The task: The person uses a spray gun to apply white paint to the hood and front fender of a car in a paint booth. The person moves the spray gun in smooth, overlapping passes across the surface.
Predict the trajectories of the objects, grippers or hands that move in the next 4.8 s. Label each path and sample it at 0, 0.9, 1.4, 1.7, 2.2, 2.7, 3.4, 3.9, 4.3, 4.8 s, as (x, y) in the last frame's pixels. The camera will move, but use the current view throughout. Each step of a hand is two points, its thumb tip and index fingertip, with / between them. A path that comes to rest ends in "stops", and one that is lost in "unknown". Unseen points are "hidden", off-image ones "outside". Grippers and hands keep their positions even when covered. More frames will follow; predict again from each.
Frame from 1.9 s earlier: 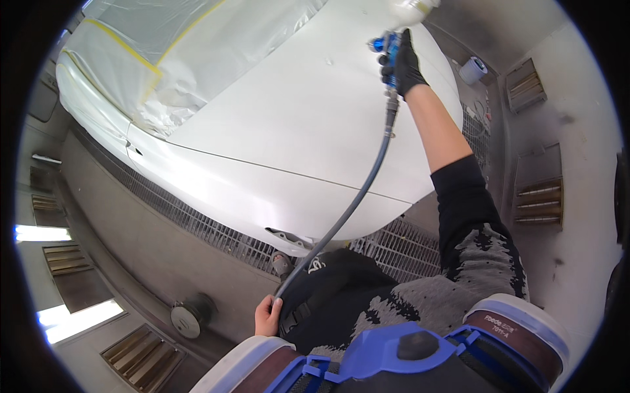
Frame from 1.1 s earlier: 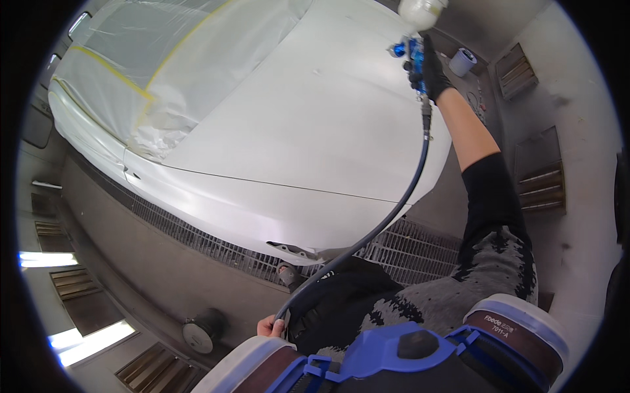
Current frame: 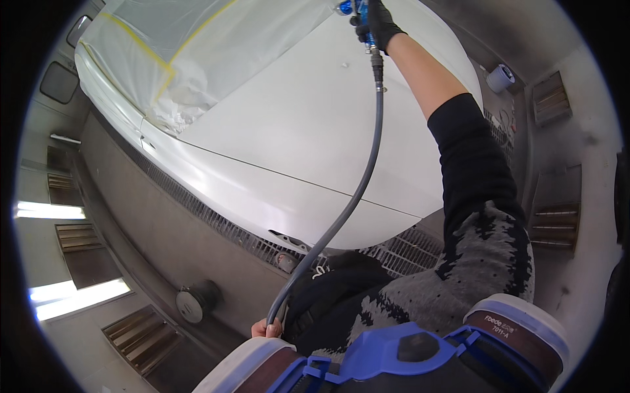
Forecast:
blue spray gun with white paint cup: (361, 9) (481, 72) outside outside (471, 48) (466, 61) (472, 111) (469, 166) (468, 136) (498, 82)
gray air hose: (352, 204) (378, 198) (350, 168) (360, 160) (397, 189) (396, 227) (412, 296) (419, 319) (434, 301) (463, 232)
left hand: (271, 325)/(274, 336) (281, 293)/(278, 313) (281, 308)/(281, 326) (297, 301)/(297, 314) (295, 289)/(293, 303) (274, 298)/(277, 310) (315, 335)/(316, 345) (349, 362)/(347, 369) (372, 353)/(376, 362) (418, 323)/(414, 329)
right hand: outside/(349, 2) (491, 62)/(470, 72) outside outside (481, 38)/(463, 47) (487, 61)/(461, 66) (493, 110)/(465, 122) (486, 161)/(466, 175) (476, 136)/(465, 146) (495, 85)/(494, 96)

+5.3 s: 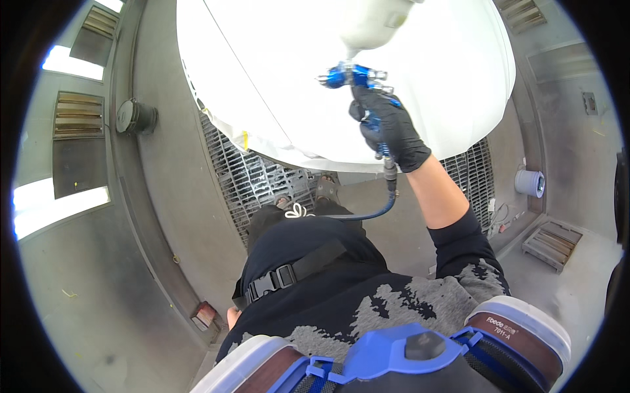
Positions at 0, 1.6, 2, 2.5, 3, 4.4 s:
blue spray gun with white paint cup: (354, 76) (507, 131) (399, 138) (511, 145) (410, 168) (492, 193)
gray air hose: (354, 217) (359, 227) (356, 244) (369, 235) (336, 252) (356, 253)
left hand: (240, 300)/(242, 311) (285, 286)/(290, 289) (310, 319)/(309, 327) (305, 299)/(303, 308) (281, 297)/(285, 311) (284, 288)/(282, 302)
right hand: (363, 91)/(363, 107) (499, 134)/(491, 142) (408, 149)/(404, 162) (507, 145)/(497, 147) (416, 181)/(410, 193) (486, 200)/(477, 205)

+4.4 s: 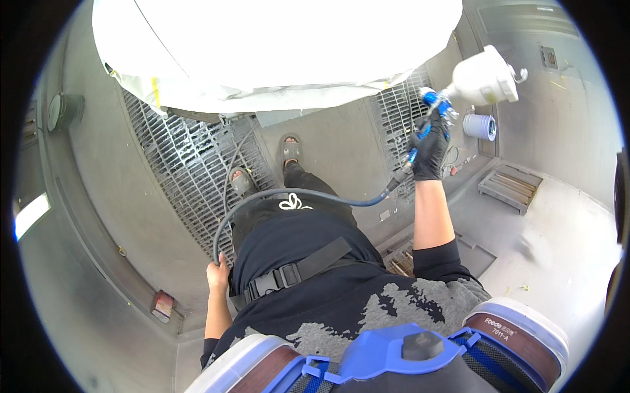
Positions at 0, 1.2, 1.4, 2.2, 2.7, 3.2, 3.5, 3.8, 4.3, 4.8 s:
blue spray gun with white paint cup: (439, 102) (244, 134) (264, 149) (370, 140) (445, 128) (479, 93) (484, 73) (470, 81) (457, 84) (484, 69)
gray air hose: (285, 191) (188, 239) (197, 239) (268, 225) (341, 205) (374, 167) (397, 145) (401, 140) (426, 159) (441, 148)
left hand: (221, 252)/(224, 268) (167, 297)/(178, 307) (171, 293)/(180, 305) (198, 272)/(197, 285) (262, 267)/(254, 279) (297, 247)/(287, 258) (313, 217)/(301, 229) (339, 206)/(335, 221) (402, 245)/(399, 255) (408, 233)/(406, 243)
right hand: (434, 109)/(423, 117) (238, 164)/(236, 153) (254, 164)/(252, 157) (362, 151)/(357, 153) (440, 136)/(434, 140) (473, 98)/(466, 106) (484, 84)/(477, 89) (462, 96)/(463, 86) (457, 96)/(454, 95) (484, 75)/(479, 80)

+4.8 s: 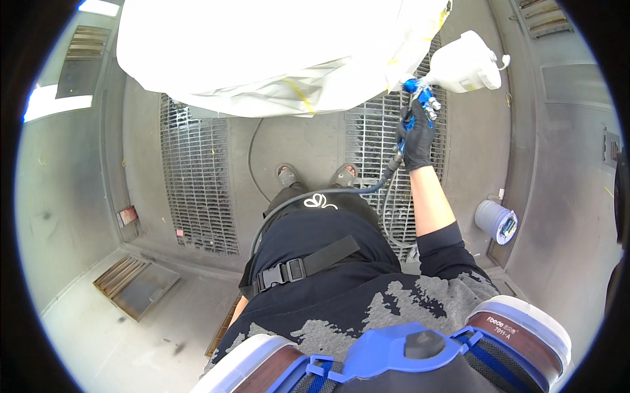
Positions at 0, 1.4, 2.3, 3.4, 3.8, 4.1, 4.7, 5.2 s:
blue spray gun with white paint cup: (422, 93) outside hidden (197, 63) outside hidden outside (227, 90)
gray air hose: (305, 196) (305, 98) outside (412, 84) outside outside (434, 57) (427, 60)
left hand: (262, 272)/(261, 281) (309, 206)/(317, 222) (421, 133)/(430, 146) (412, 232)/(428, 239) (447, 168)/(463, 181) (482, 110)/(486, 128) (422, 188)/(431, 200) (410, 232)/(416, 239)
right hand: (417, 102)/(407, 111) outside unknown

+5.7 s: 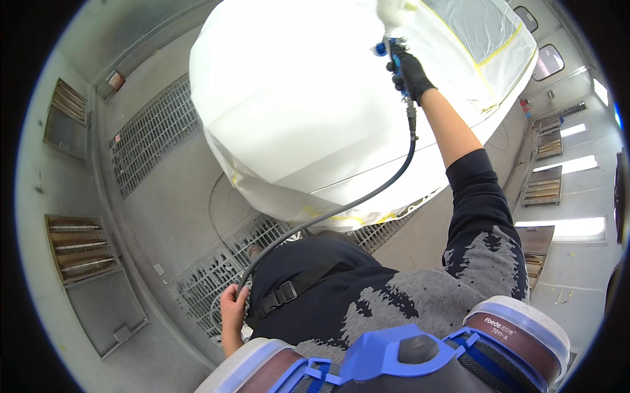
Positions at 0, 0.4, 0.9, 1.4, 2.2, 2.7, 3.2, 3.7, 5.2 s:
blue spray gun with white paint cup: (392, 47) (460, 54) (408, 69) (473, 74) (219, 151) (386, 77) (489, 74) (443, 83) (496, 96)
gray air hose: (337, 210) (388, 180) (393, 208) (393, 183) (296, 275) (344, 256) (427, 207) (401, 232) (422, 206)
left hand: (247, 288)/(243, 296) (280, 271)/(277, 283) (268, 284)/(259, 299) (280, 271)/(275, 287) (240, 330)/(241, 341) (268, 302)/(267, 316) (330, 281)/(327, 295) (291, 298)/(290, 312) (321, 283)/(317, 295)
right hand: (393, 44)/(387, 58) (457, 49)/(450, 60) (419, 67)/(413, 81) (471, 69)/(464, 80) (220, 147)/(225, 161) (393, 76)/(393, 89) (496, 69)/(482, 74) (446, 80)/(436, 90) (498, 88)/(488, 98)

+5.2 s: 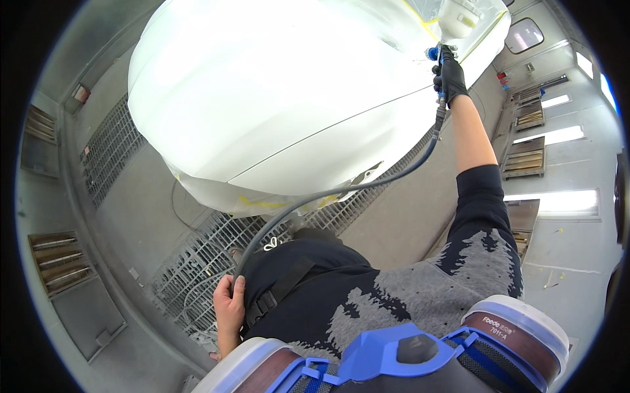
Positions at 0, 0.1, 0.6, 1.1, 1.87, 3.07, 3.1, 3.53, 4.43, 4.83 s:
blue spray gun with white paint cup: (441, 54) (433, 54) (231, 118) (197, 152) (460, 59) (412, 85) (404, 88) (416, 95) (240, 172) (302, 167)
gray air hose: (337, 191) (334, 208) (238, 270) (222, 275) (358, 189) (350, 211) (347, 212) (351, 215) (231, 276) (230, 285)
left hand: (241, 279)/(240, 290) (232, 283)/(232, 294) (175, 309)/(180, 318) (173, 315)/(178, 324) (248, 264)/(244, 276) (222, 262)/(222, 276) (222, 264)/(222, 278) (239, 275)/(236, 286) (182, 299)/(182, 307) (188, 306)/(188, 314)
right hand: (443, 45)/(432, 57) (436, 46)/(423, 58) (232, 114)/(238, 132) (193, 150)/(203, 163) (464, 54)/(453, 62) (419, 89)/(407, 105) (411, 92)/(400, 109) (421, 103)/(415, 114) (245, 184)/(250, 192) (302, 188)/(301, 188)

